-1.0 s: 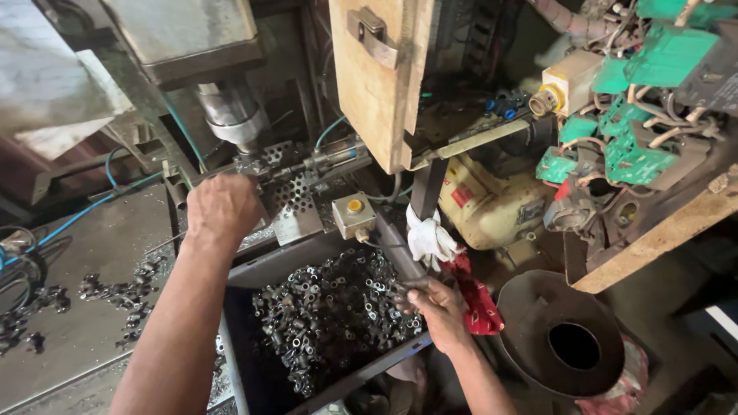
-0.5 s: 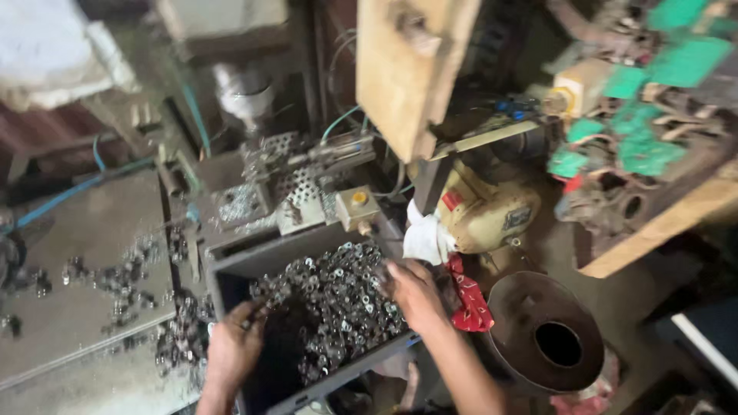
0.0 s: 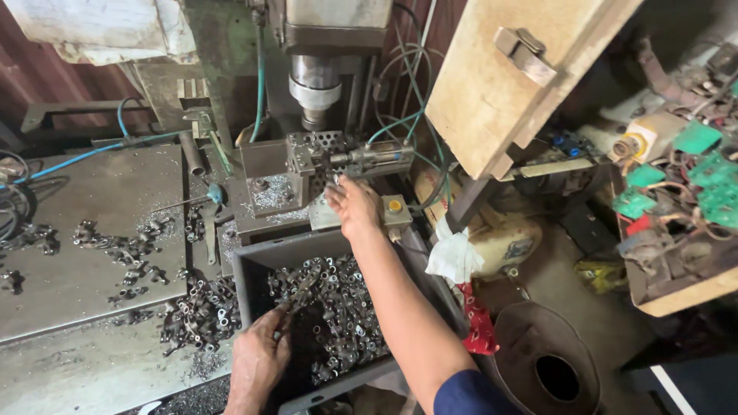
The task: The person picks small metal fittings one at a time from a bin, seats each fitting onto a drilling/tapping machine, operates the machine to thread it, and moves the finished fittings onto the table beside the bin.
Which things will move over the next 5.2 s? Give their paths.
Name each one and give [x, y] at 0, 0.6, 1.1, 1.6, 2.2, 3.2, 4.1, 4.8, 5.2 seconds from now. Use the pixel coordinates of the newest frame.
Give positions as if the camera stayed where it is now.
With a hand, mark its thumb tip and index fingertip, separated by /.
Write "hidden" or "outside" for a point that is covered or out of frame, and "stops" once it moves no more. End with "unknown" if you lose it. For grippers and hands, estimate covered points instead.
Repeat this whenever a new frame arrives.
thin metal rod tool: [300, 292] [299, 298] [298, 292] [280, 285] [287, 293] [309, 286] [287, 319] [222, 312] [268, 343]
small metal fitting: [333, 184] [322, 165] [317, 158] stops
left hand: [282, 333]/[283, 306] [283, 338]/[284, 310] [283, 334]/[285, 304] [270, 316]/[276, 292] [280, 340]/[283, 309] [304, 335]/[306, 311] [274, 390]/[278, 350] [224, 353]/[223, 337] [258, 376]/[264, 350]
right hand: [342, 178]/[343, 177] [331, 166]/[331, 166] [385, 212]/[395, 204] [365, 301]/[373, 282] [355, 305]/[364, 290] [370, 300]/[382, 284] [385, 325]/[390, 308] [434, 214]/[442, 205] [465, 247]/[473, 235]

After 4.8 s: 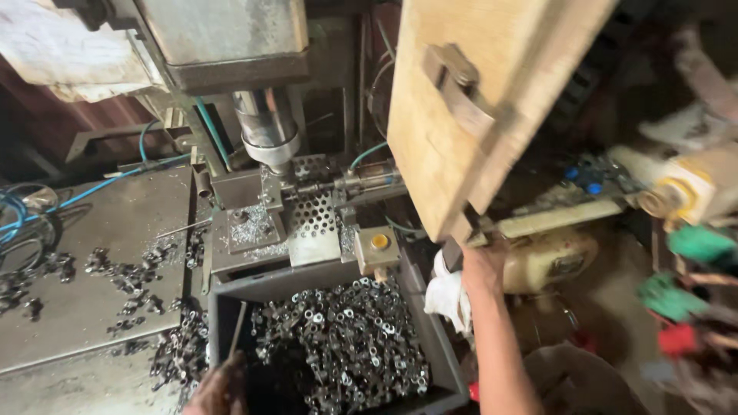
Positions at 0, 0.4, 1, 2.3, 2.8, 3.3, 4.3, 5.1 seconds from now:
thin metal rod tool: [238, 330] [286, 360] [308, 329] [187, 361] [195, 335] hidden hidden hidden
small metal fitting: hidden hidden hidden hidden hidden hidden [448, 345] [411, 328]
left hand: [239, 371]/[238, 355] [276, 393]/[281, 368] [299, 377]/[303, 357] [201, 383]/[199, 366] [203, 357]/[202, 366] [231, 368]/[245, 365] [258, 250]/[258, 249] [280, 320]/[282, 313]
right hand: [459, 228]/[469, 217] [500, 262]/[510, 248] [505, 219]/[535, 212] [516, 227]/[547, 212] [497, 218]/[537, 219] [366, 346]/[375, 316] [438, 355]/[450, 337] [423, 333]/[422, 322]

